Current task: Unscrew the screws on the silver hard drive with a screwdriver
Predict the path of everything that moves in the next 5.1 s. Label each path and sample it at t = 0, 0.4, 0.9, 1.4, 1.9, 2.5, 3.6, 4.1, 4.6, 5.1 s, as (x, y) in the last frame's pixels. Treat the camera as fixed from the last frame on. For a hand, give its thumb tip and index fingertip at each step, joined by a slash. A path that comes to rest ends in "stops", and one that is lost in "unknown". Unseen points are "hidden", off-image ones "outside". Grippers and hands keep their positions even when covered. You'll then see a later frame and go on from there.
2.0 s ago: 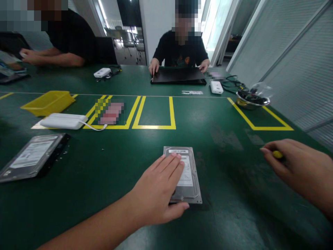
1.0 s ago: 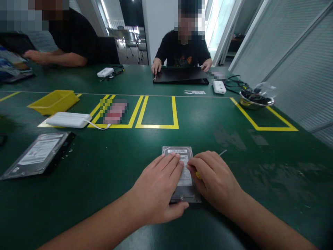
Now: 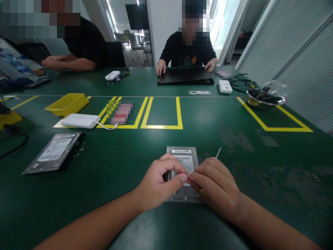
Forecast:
yellow and black screwdriver: (203, 189) (206, 185) (215, 158) (214, 158) (218, 160) stops
left hand: (185, 177)/(186, 179) (185, 182)/(185, 183) (184, 179)/(182, 184) (182, 171)/(181, 180) (166, 146)/(165, 152) (167, 148)/(166, 148) (169, 147)/(170, 144) (168, 148)/(170, 146) (169, 147)/(170, 147) (171, 149)/(171, 148)
right hand: (192, 182)/(188, 179) (190, 186)/(189, 185) (188, 185)/(188, 186) (187, 183)/(190, 187) (184, 186)/(180, 162) (183, 186)/(180, 164) stops

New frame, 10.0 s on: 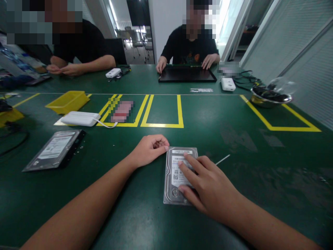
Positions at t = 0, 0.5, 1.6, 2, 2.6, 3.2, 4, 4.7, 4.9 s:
yellow and black screwdriver: (218, 163) (219, 164) (221, 97) (208, 100) (195, 109) (193, 112) (175, 121) stops
right hand: (182, 187)/(178, 165) (183, 185)/(179, 165) (206, 91)/(199, 77) (197, 90)/(197, 73) (185, 100)/(183, 85) (185, 102)/(180, 88) (169, 116)/(168, 107) (171, 113)/(170, 108) (171, 114)/(171, 109)

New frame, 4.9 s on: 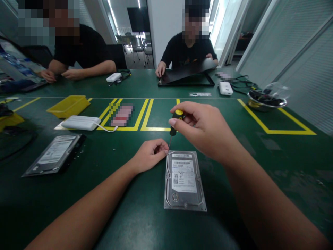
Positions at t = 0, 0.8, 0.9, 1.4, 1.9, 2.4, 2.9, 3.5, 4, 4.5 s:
yellow and black screwdriver: (174, 127) (172, 131) (172, 131) (172, 131) (171, 132) stops
right hand: (172, 121)/(171, 115) (169, 123)/(168, 121) (170, 123)/(168, 121) (168, 125)/(169, 122) (166, 123)/(167, 124) (168, 123)/(165, 120) (171, 124)/(167, 120) (171, 123)/(161, 118) (170, 123)/(163, 118) (168, 123)/(164, 125)

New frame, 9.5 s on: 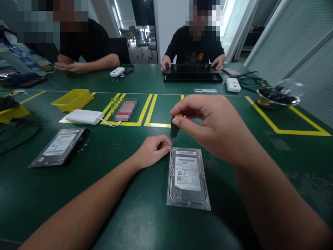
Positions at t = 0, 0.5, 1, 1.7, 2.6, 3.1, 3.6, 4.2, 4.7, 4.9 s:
right hand: (178, 119)/(170, 120) (175, 118)/(173, 117) (172, 120)/(176, 115) (181, 119)/(172, 117) (179, 117)/(167, 111) (175, 119)/(174, 120) (176, 119)/(171, 119) stops

